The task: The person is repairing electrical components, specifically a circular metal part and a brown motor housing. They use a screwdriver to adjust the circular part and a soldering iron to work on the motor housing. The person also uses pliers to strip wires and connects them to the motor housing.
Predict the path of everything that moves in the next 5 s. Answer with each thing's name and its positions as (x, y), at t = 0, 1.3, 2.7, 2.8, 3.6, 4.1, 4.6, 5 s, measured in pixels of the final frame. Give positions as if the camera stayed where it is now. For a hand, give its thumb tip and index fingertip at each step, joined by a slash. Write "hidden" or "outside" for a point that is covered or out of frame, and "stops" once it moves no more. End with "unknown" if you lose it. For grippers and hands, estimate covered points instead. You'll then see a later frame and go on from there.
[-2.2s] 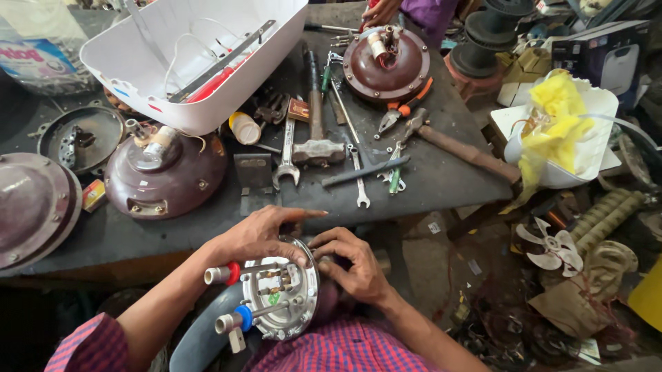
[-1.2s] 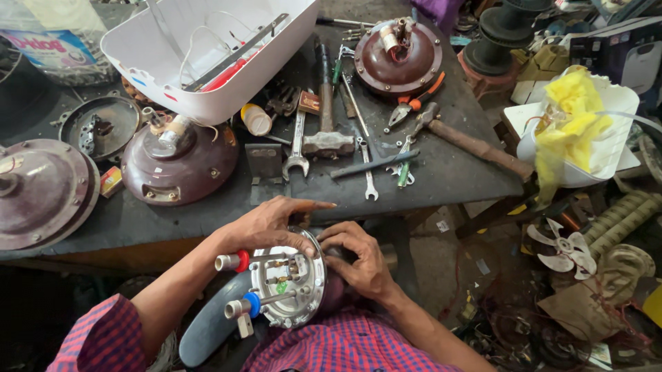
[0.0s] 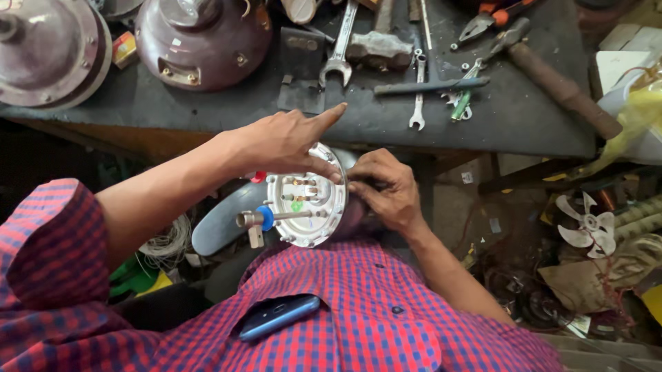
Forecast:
steel water heater tank with round flange and red and blue pipes: (313, 196) (332, 201) (330, 193) (333, 193) (374, 190) (355, 186) stops
green-handled tester screwdriver: (465, 97) (465, 97) (465, 97) (465, 97) (465, 97) (465, 97) (491, 99) (546, 94)
left hand: (338, 183)/(336, 102) (318, 194)/(345, 119) (309, 213)/(236, 117) (308, 212)/(233, 120) (440, 229)/(398, 86) (363, 168)/(402, 38) outside outside
right hand: (348, 188)/(348, 173) (426, 199)/(431, 184) (411, 182)/(412, 157) (388, 202)/(389, 170) (486, 206)/(488, 180) (526, 128)/(534, 110) (494, 104)/(513, 88) (551, 90)/(563, 76)

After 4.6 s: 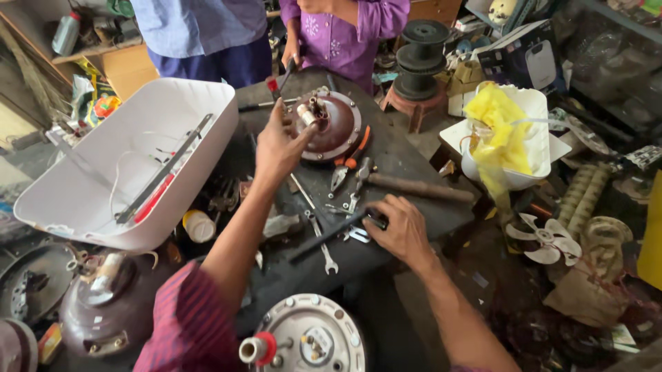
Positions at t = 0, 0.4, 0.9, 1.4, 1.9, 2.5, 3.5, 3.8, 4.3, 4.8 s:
green-handled tester screwdriver: (364, 215) (393, 193) (351, 121) (352, 122) (350, 123) (343, 122) (339, 117) (339, 121) (351, 116) (357, 108)
brown fan motor housing with bolted silver rim: (327, 126) (330, 125) (324, 125) (325, 125) (324, 126) (322, 126) (322, 127) (320, 128) (320, 127) (319, 140)
left hand: (317, 129)/(278, 97) (320, 96)/(292, 81) (305, 101)/(302, 88) (306, 101)/(302, 86) (306, 101)/(302, 86) (306, 101)/(301, 87) (308, 102)/(297, 82) (307, 104)/(296, 84) (307, 102)/(295, 79) (305, 101)/(285, 74)
right hand: (363, 224)/(367, 207) (389, 196)/(388, 186) (344, 117)/(345, 111) (344, 118)/(344, 116) (341, 119)/(341, 117) (336, 121)/(336, 111) (336, 123)/(331, 111) (338, 122)/(333, 107) (343, 114)/(346, 102) (346, 109)/(354, 96)

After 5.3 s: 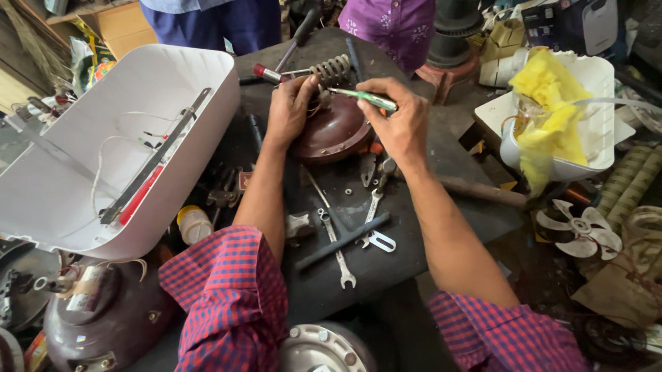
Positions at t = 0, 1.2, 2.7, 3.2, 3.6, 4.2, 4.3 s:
green-handled tester screwdriver: (368, 98) (361, 111) hidden (353, 96) (353, 101) stops
brown fan motor housing with bolted silver rim: (331, 126) (326, 129) hidden (321, 125) stops
right hand: (361, 102)/(364, 89) (353, 111)/(348, 97) (333, 99)/(342, 77) (343, 97)/(348, 59) (343, 104)/(343, 72) (339, 101)/(345, 92) (340, 101)/(346, 97)

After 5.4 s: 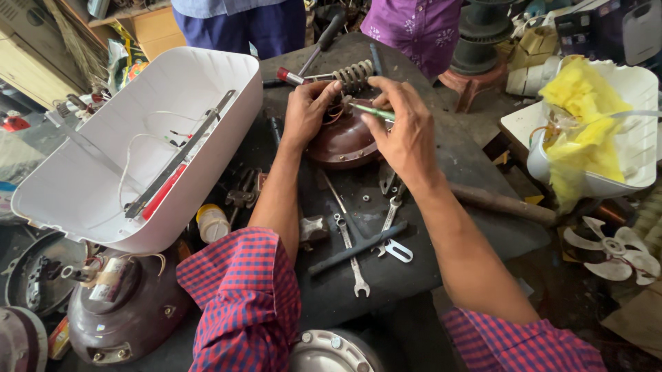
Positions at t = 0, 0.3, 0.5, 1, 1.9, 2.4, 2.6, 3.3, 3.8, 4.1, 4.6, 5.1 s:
right hand: (368, 113)/(374, 81) (370, 115)/(376, 76) (370, 106)/(382, 81) (369, 107)/(373, 91) (369, 109)/(379, 92) (379, 111)/(384, 102) (376, 113)/(381, 104) (374, 113)/(379, 103) (372, 113)/(376, 103) (373, 108)/(378, 104) (372, 103)/(376, 86) (371, 108)/(380, 78)

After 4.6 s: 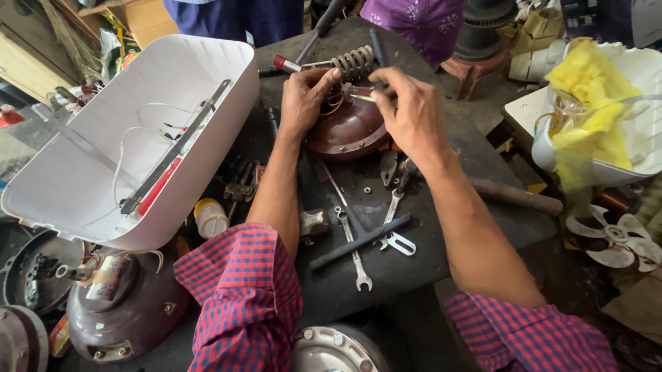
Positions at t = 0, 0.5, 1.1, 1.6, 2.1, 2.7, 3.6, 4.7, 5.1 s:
green-handled tester screwdriver: (372, 98) (380, 98) (373, 101) (384, 97) (388, 100) (386, 102) (375, 101) (383, 101) (381, 102)
right hand: (371, 93)/(374, 76) (370, 98)/(379, 68) (374, 98)/(378, 71) (374, 99)/(383, 70) (381, 102)/(386, 91) (377, 104)/(381, 94) (371, 99)/(379, 98) (375, 100)/(383, 73) (376, 104)/(383, 71)

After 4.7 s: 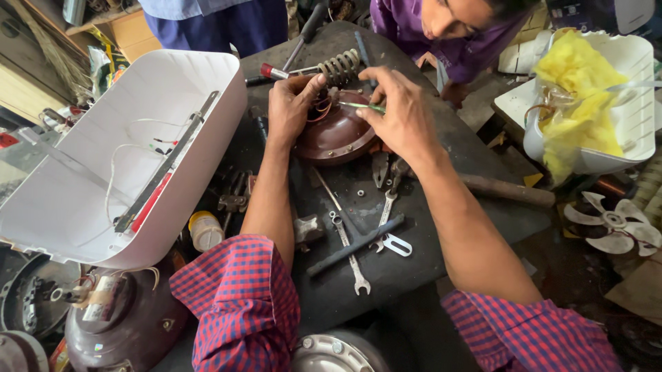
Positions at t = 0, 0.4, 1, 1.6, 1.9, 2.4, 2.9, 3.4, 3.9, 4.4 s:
green-handled tester screwdriver: (366, 106) (365, 107) (367, 107) (360, 92) (350, 113) (337, 114) (334, 108) (427, 63) (463, 64) (410, 61)
white cylindrical capacitor with red wires: hidden hidden hidden (325, 111) (338, 98) (332, 102) (334, 101) (406, 64) (437, 60) (391, 74)
left hand: (323, 77)/(320, 80) (323, 77)/(320, 78) (324, 84)/(318, 81) (330, 88)/(317, 72) (329, 86)/(303, 59) (329, 84)/(277, 48) (329, 87)/(276, 57) (318, 83)/(292, 59) (310, 85)/(295, 63) (360, 83)/(363, 86)
right hand: (359, 106)/(364, 79) (360, 110)/(365, 77) (361, 109)/(362, 76) (356, 103)/(363, 82) (343, 119)/(343, 98) (350, 116)/(335, 90) (348, 102)/(338, 89) (397, 80)/(404, 69) (431, 71)/(440, 53) (396, 79)/(389, 80)

